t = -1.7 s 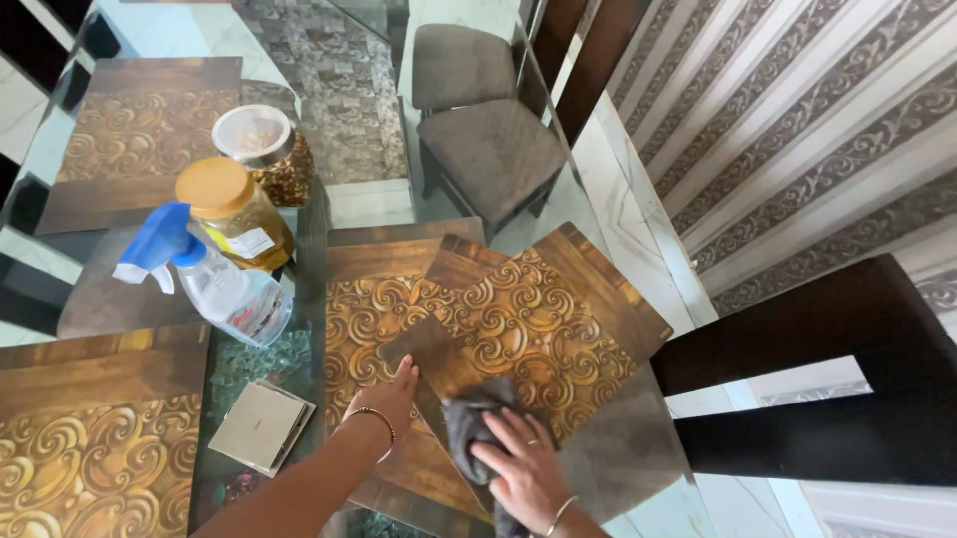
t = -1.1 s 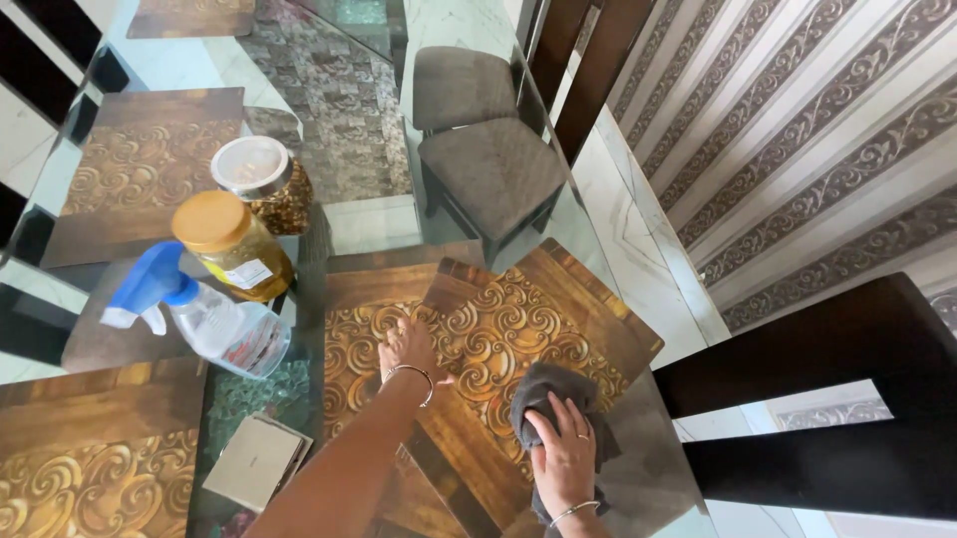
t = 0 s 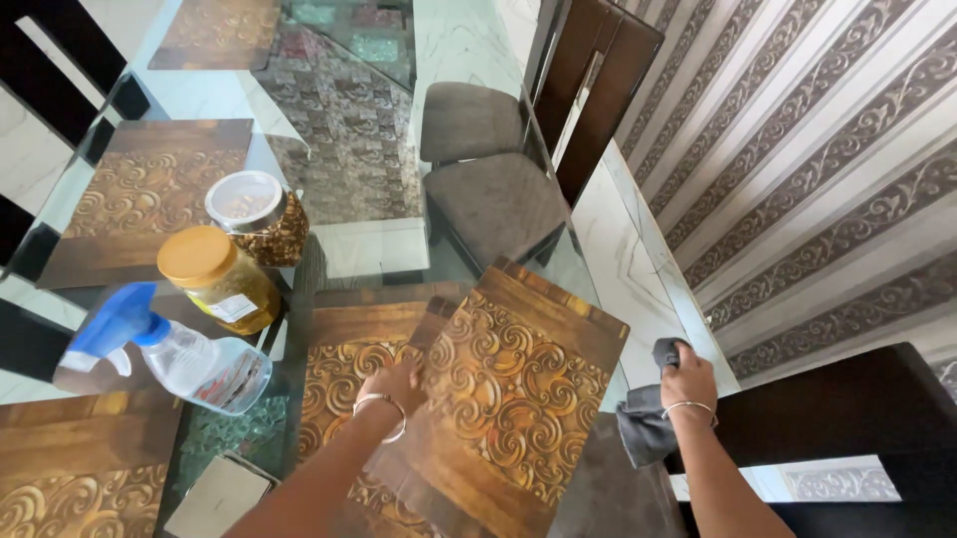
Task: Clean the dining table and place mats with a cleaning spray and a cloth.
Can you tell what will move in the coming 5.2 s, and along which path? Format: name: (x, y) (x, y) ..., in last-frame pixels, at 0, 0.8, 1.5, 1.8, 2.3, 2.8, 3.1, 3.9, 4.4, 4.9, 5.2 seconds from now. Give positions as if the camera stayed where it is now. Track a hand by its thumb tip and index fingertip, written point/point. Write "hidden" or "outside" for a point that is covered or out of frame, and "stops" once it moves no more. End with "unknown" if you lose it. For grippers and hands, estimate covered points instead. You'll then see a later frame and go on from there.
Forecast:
dark grey cloth: (650, 411) (643, 327) (425, 376) (550, 316) (351, 344) (432, 340) (557, 319) (576, 396) (550, 357) (391, 388) (388, 391)
brown place mat with gold swirls: (501, 396) (449, 397) (446, 408) stops
left hand: (433, 390)/(414, 361) (440, 498)/(442, 465) (365, 502)/(352, 386) (370, 496)/(355, 381) (370, 498)/(357, 392) (362, 500)/(349, 387) (360, 501)/(348, 385) (360, 492)/(345, 379) (365, 494)/(350, 383) (355, 485)/(347, 384) (317, 398)/(350, 352)
right hand: (670, 361)/(678, 340) (688, 338)/(687, 315) (408, 396)/(396, 361) (514, 318)/(517, 292) (340, 358)/(338, 367) (420, 361)/(407, 349) (531, 324)/(527, 302) (543, 402)/(548, 374) (513, 362)/(520, 335) (371, 422)/(358, 389) (373, 430)/(354, 398)

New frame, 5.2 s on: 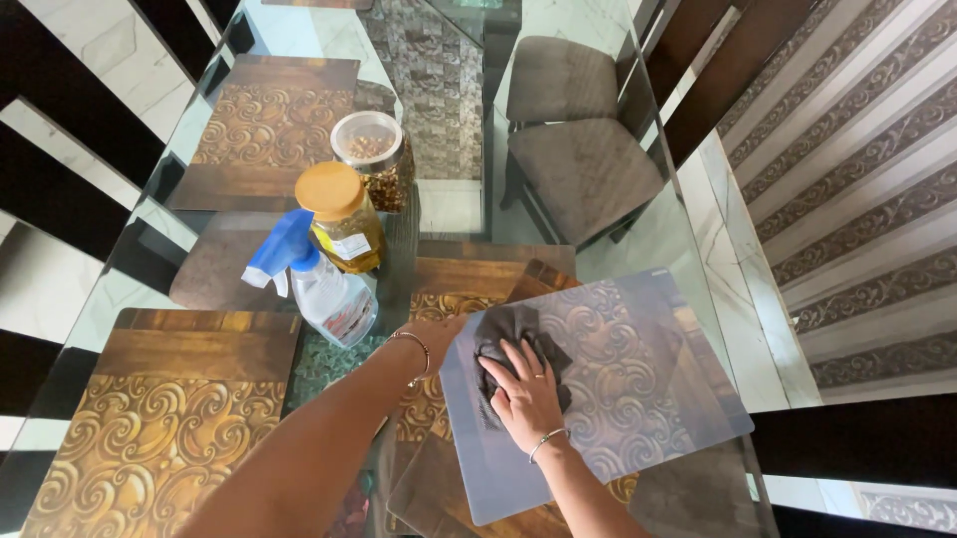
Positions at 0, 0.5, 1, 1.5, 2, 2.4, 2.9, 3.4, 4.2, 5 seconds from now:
dark grey cloth: (514, 356) (472, 370) (518, 465) (500, 348) (660, 313) (548, 355) (689, 335) (560, 305) (629, 375) (588, 403)
brown place mat with gold swirls: (592, 386) (592, 386) (592, 386) (592, 386) (592, 386) (492, 358) (552, 365) (566, 365) (566, 365) (570, 390)
left hand: (431, 357)/(461, 316) (435, 359)/(454, 309) (443, 417)/(445, 310) (448, 420)/(449, 313) (446, 408)/(447, 304) (447, 406)/(446, 304) (438, 409)/(443, 303) (440, 409)/(445, 304) (443, 412)/(445, 307) (462, 353)/(445, 308)
right hand: (500, 392)/(482, 359) (446, 403)/(437, 370) (499, 512)/(482, 465) (472, 357)/(465, 320) (631, 310)/(643, 281) (522, 361)/(531, 333) (685, 354)/(690, 325) (529, 316)/(538, 284) (611, 396)/(613, 362) (563, 424)/(572, 385)

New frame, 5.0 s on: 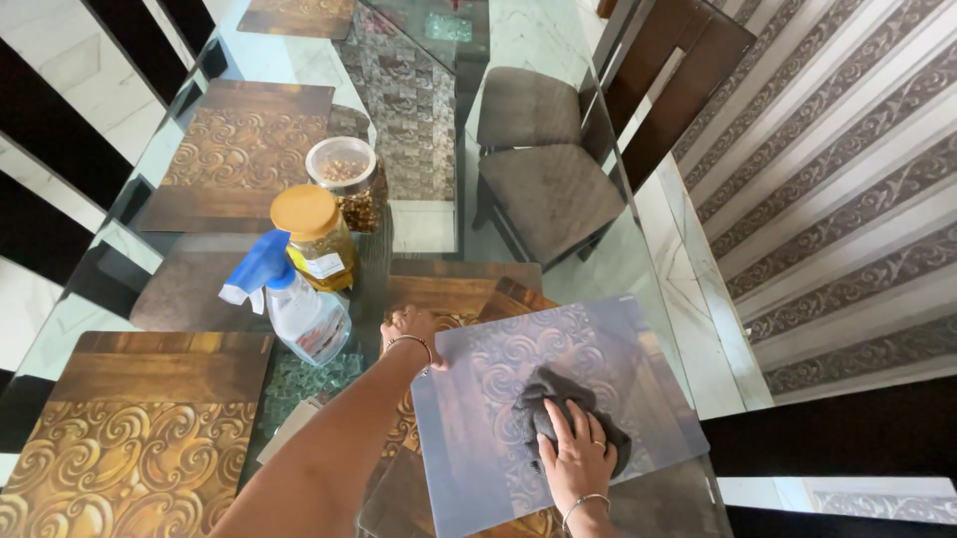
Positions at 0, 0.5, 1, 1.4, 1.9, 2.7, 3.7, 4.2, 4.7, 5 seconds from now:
dark grey cloth: (568, 418) (719, 422) (881, 456) (466, 436) (585, 349) (477, 412) (474, 371) (513, 330) (648, 443) (534, 475)
brown place mat with gold swirls: (550, 407) (609, 339) (554, 413) (544, 424) (544, 424) (544, 424) (544, 424) (544, 424) (544, 424) (550, 430)
left hand: (444, 371)/(427, 327) (517, 300)/(531, 287) (452, 494)/(474, 460) (412, 495)/(419, 396) (415, 496)/(427, 384) (412, 494)/(422, 390) (407, 492)/(422, 388) (408, 492)/(423, 381) (408, 490)/(420, 377) (454, 449)/(437, 389)
right hand: (544, 441)/(552, 401) (719, 421)/(749, 409) (913, 451)/(942, 432) (474, 447)/(484, 408) (559, 361)/(575, 331) (449, 437)/(452, 396) (456, 390)/(446, 351) (504, 339)/(500, 312) (629, 455)/(644, 422) (524, 504)/(517, 474)

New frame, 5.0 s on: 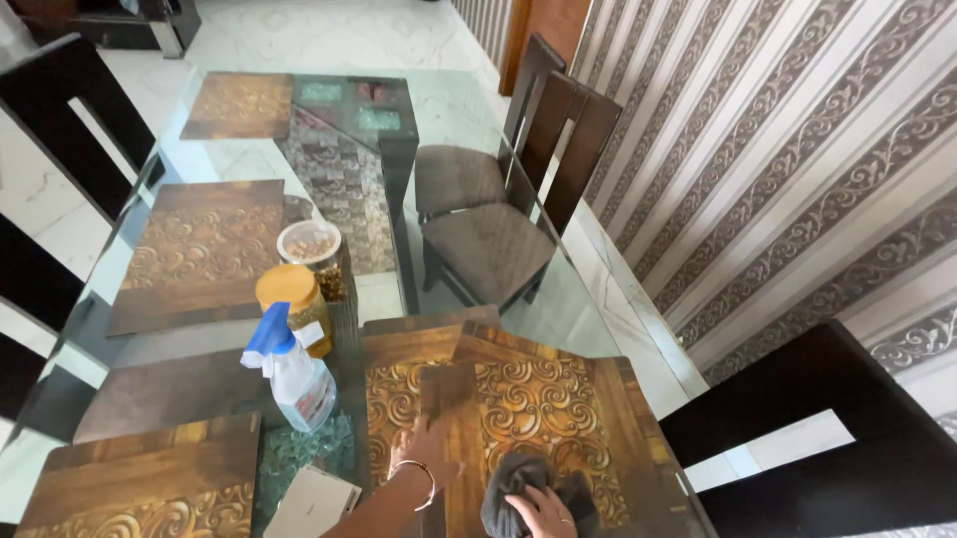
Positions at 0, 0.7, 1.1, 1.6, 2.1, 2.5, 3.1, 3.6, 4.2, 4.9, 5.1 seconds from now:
dark grey cloth: (531, 493) (570, 479) (706, 485) (883, 346) (873, 250) (804, 148) (650, 42) outside (442, 45) (462, 85) (452, 86)
brown place mat with gold swirls: (541, 445) (573, 412) (650, 301) outside (808, 107) (722, 61) outside outside (384, 44) (419, 110) (414, 108)
left hand: (459, 478)/(433, 425) (505, 373)/(486, 360) (659, 249)/(645, 213) outside (763, 55)/(754, 34) (675, 36)/(662, 21) (524, 1)/outside (401, 1)/outside (338, 59)/(327, 53) (397, 142)/(391, 144) (394, 142)/(388, 144)
right hand: (526, 523)/(515, 496) (578, 509)/(557, 479) (736, 473)/(715, 467) (917, 284)/(867, 291) (903, 185)/(878, 195) (814, 106)/(800, 115) (656, 3)/(648, 12) outside (446, 18)/(442, 24) (458, 66)/(460, 67) (445, 71)/(446, 61)

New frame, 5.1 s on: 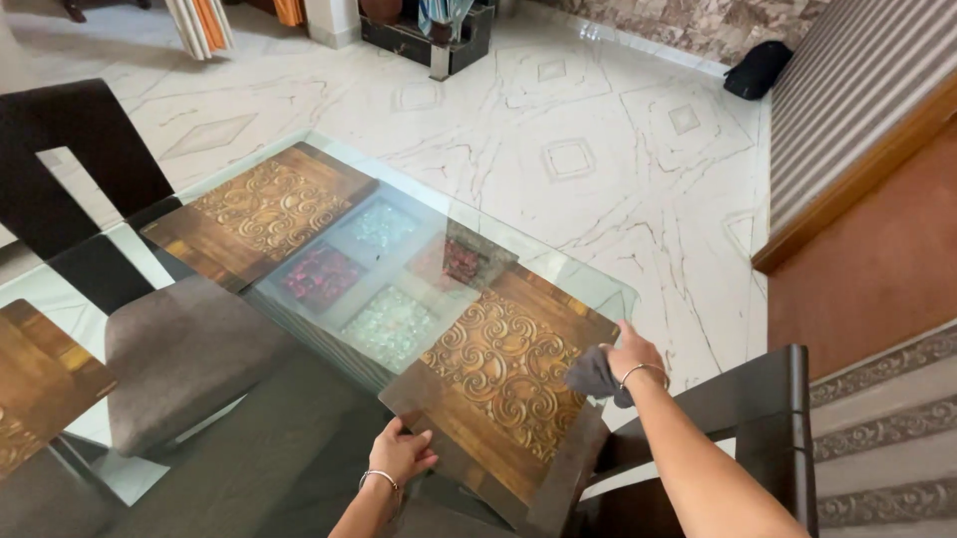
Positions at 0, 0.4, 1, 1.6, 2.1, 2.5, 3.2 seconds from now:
dark grey cloth: (598, 375) (554, 415) (564, 410) (537, 383) (233, 459) outside outside
brown place mat with gold swirls: (505, 381) (513, 364) (515, 363) (514, 348) (514, 348) (514, 348) hidden
left hand: (429, 431)/(423, 420) (440, 427)/(433, 434) (448, 432)/(439, 455) (407, 435)/(399, 447) outside outside outside
right hand: (601, 347)/(621, 321) (528, 395)/(554, 345) (534, 391)/(552, 338) (510, 358)/(530, 330) (182, 452)/(167, 427) outside outside

